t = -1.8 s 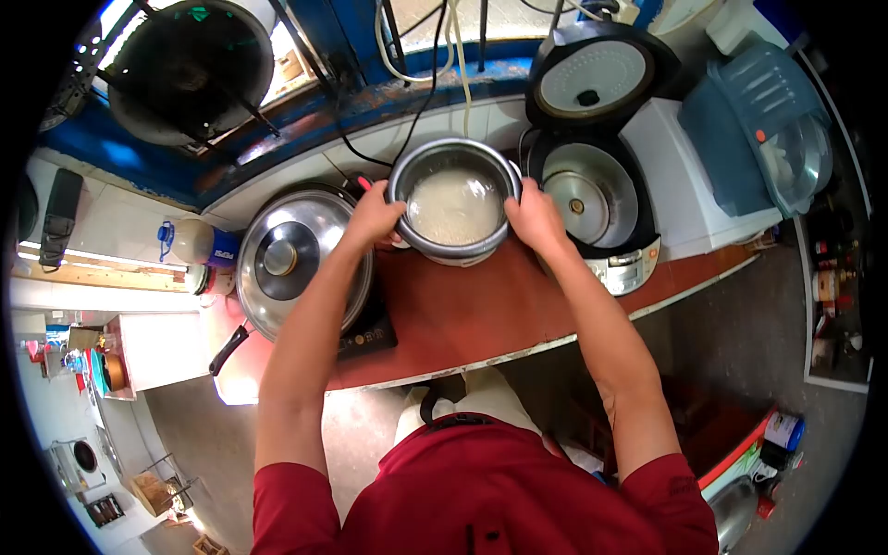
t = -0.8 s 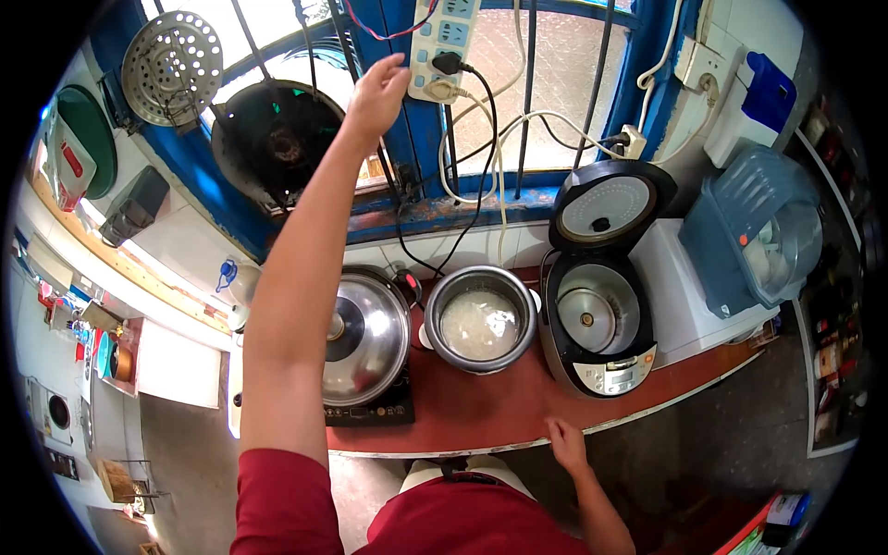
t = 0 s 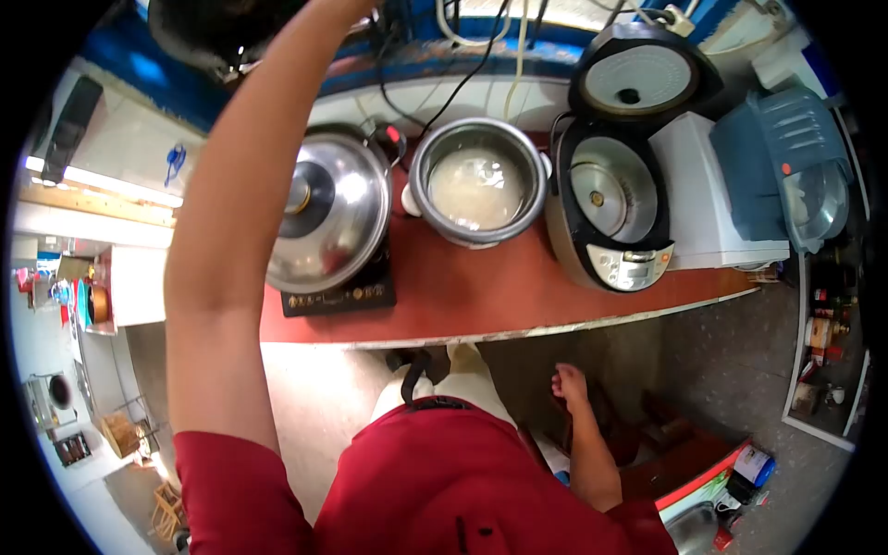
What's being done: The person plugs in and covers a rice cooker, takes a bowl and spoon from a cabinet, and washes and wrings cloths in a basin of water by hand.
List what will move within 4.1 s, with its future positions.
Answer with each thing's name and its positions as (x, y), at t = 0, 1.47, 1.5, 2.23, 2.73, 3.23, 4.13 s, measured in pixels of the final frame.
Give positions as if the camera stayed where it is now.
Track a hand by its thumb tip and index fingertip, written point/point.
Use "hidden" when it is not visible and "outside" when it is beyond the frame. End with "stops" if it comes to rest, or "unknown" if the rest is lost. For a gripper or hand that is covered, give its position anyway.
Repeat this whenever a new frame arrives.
left hand: outside (338, 488)/(343, 487) (334, 488)/(339, 488) (220, 468)/(223, 467) (89, 437)/(91, 433) (52, 417)/(48, 405) (45, 390)/(46, 390)
right hand: (561, 368)/(556, 367) (334, 364)/(348, 367) (324, 362)/(337, 365) (208, 349)/(214, 348) (124, 356)/(127, 355) (147, 358)/(150, 357) (83, 351)/(85, 351)

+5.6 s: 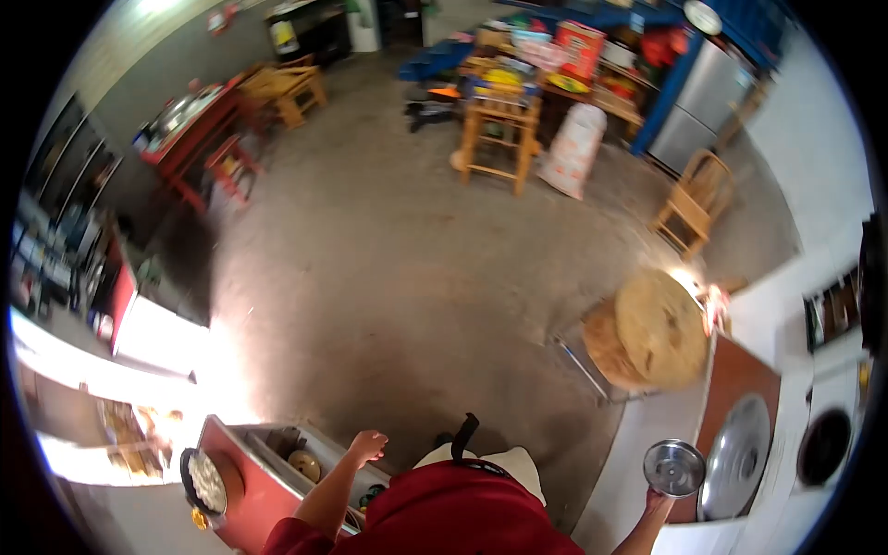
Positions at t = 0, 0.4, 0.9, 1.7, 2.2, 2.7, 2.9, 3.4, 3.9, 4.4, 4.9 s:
small steel pot lid: hidden hidden hidden hidden (155, 196) (109, 227) (93, 247) (89, 266) stops
left hand: (386, 438)/(388, 443) (320, 402)/(326, 406) (299, 425)/(305, 426) (160, 237)/(163, 238) (129, 231)/(132, 233) (100, 243)/(102, 247) (91, 253)/(92, 259) (86, 277)/(87, 284) (87, 273)/(88, 278) (113, 242)/(114, 242) (142, 217)/(144, 220)

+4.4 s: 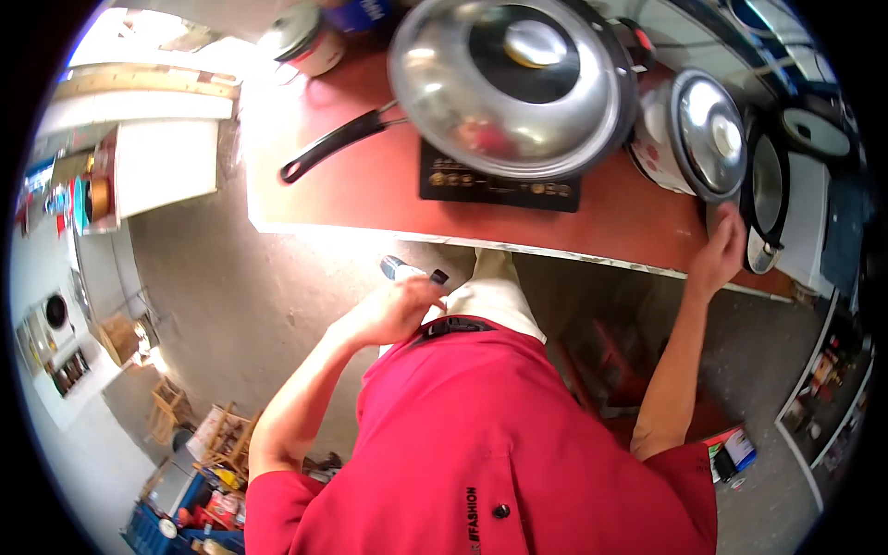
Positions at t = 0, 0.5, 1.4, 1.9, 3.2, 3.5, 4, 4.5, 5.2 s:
white shallow dish: hidden hidden hidden (64, 218) (64, 218) (64, 218) (64, 218) (66, 214) (68, 244)
steel bowl: hidden hidden hidden (67, 217) (67, 217) (67, 217) (67, 217) (65, 219) (68, 261)
metal spoon: hidden hidden hidden hidden hidden hidden (63, 221) (63, 222) (67, 264)
left hand: (428, 308)/(442, 304) (271, 398)/(276, 390) (186, 394)/(186, 388) (132, 367)/(128, 355) (72, 282)/(75, 278) (67, 261)/(70, 257) (65, 243)/(68, 241) (69, 220)/(73, 218) (68, 250)/(72, 247)
right hand: (724, 218)/(725, 204) (440, 311)/(441, 312) (156, 238)/(162, 236) (168, 272)/(174, 273) (70, 248)/(72, 247) (68, 242)/(70, 242) (64, 224)/(68, 222) (66, 221)/(68, 222) (71, 268)/(73, 265)

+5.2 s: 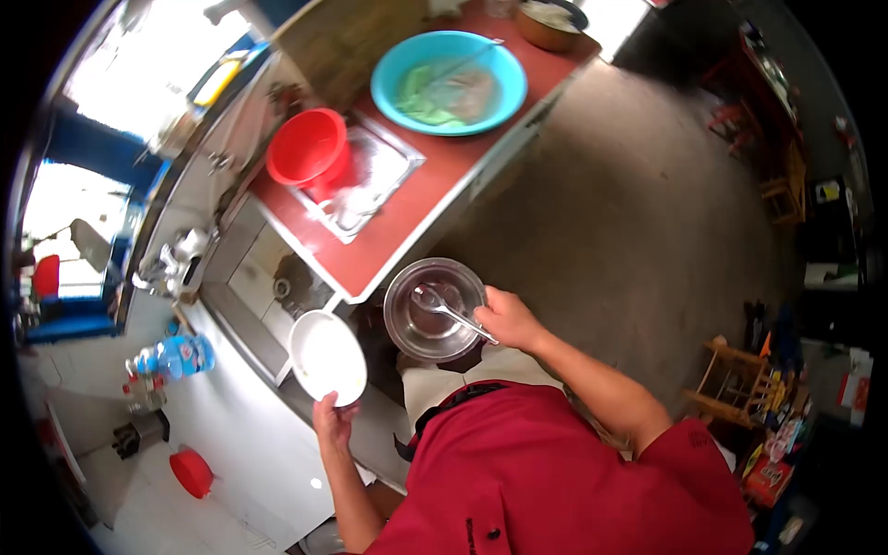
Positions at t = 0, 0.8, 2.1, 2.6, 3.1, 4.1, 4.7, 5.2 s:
white shallow dish: (327, 358) (604, 177) (552, 78) (510, 39) hidden hidden hidden hidden
steel bowl: (436, 309) (674, 232) (590, 134) (582, 131) (584, 139) (571, 116) (532, 122) hidden
metal spoon: (448, 311) (677, 236) (593, 138) (585, 135) (587, 144) (573, 123) (560, 119) (582, 133)
left hand: (332, 391)/(336, 381) (586, 189)/(580, 191) (550, 84)/(553, 90) (517, 42)/(513, 40) (496, 28)/(491, 27) (586, 138)/(584, 126) (571, 124)/(572, 116) (593, 142)/(590, 130)
right hand: (479, 308)/(473, 303) (687, 253)/(683, 252) (604, 141)/(599, 138) (596, 137)/(590, 134) (598, 145)/(593, 142) (586, 121)/(580, 120) (544, 108)/(540, 111) (514, 122)/(509, 117)

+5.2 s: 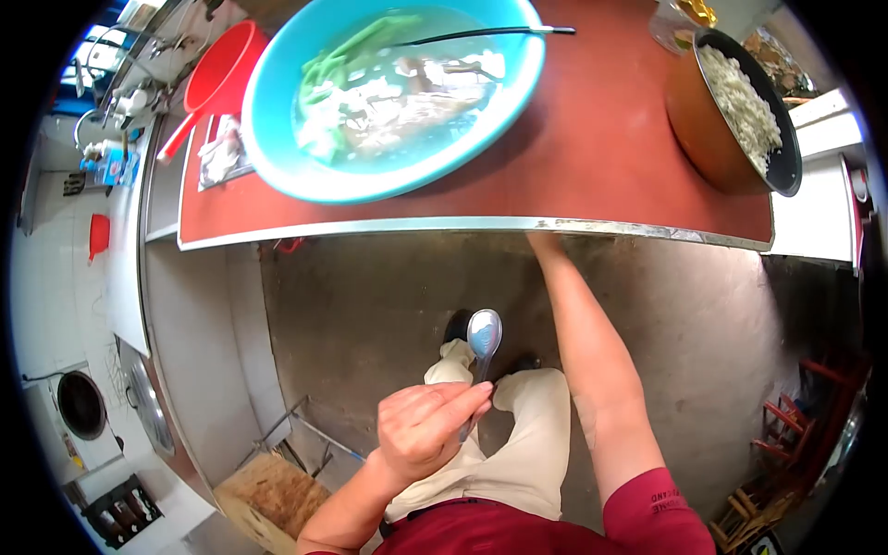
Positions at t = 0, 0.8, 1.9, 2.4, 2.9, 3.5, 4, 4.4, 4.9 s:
metal spoon: (481, 361) (592, 179) (600, 72) stops
black chopsticks: (486, 32) (486, 32) (590, 64) (545, 60) stops
turquoise plastic basin: (394, 94) (394, 94) (394, 94) (389, 76) (274, 143) (125, 296) (129, 258) (148, 216) (171, 177)
green cloth: (337, 76) (337, 76) (337, 76) (355, 47) (233, 100) (117, 278) (124, 245) (147, 202) (182, 153)
pinkish-brown cloth: (412, 108) (412, 108) (369, 80) (363, 86) (251, 152) (117, 312) (125, 269) (146, 213) (172, 170)
dark grey cloth: hidden hidden hidden hidden hidden hidden (192, 173) (165, 141) (123, 104)
left hand: (474, 397)/(484, 383) (336, 174)/(319, 113) (332, 81)/(309, 70) (274, 130)/(288, 120) (161, 251)/(179, 216) (115, 366)/(120, 348) (109, 319)/(118, 308) (120, 270)/(131, 260) (141, 216)/(150, 205)
right hand: (518, 204)/(522, 190) (591, 183)/(581, 179) (600, 91)/(609, 94) (492, 102)/(491, 110) (341, 194)/(372, 163) (122, 296)/(136, 291) (200, 208)/(209, 203) (180, 151)/(188, 145) (142, 104)/(148, 94)

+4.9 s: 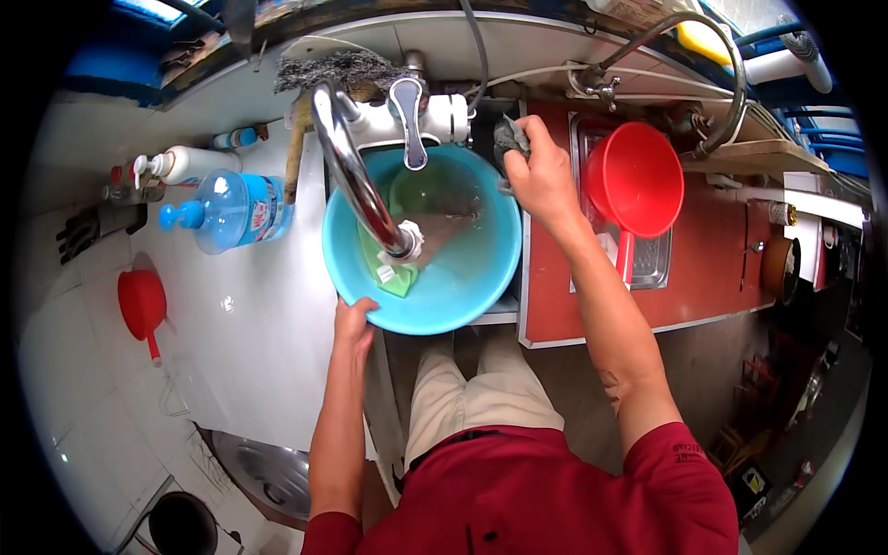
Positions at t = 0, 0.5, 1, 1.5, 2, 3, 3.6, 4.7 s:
green cloth: (409, 194) (424, 194) (406, 209) (380, 221) (404, 205) (394, 211) (378, 238) (400, 231)
dark grey cloth: (509, 140) (482, 207) (454, 237) stops
left hand: (376, 303)/(367, 278) (386, 259)/(378, 250) (389, 275)/(370, 255) (367, 190)/(395, 195) (390, 200)/(401, 200) (390, 218)/(383, 220) (369, 212)/(380, 211) (381, 223)/(389, 222)
right hand: (516, 151)/(517, 131) (467, 241)/(463, 230) (424, 226)/(426, 207) (364, 251)/(369, 237) (401, 184)/(407, 178) (401, 190)/(407, 186) (368, 232)/(373, 234) (371, 210)/(383, 208)

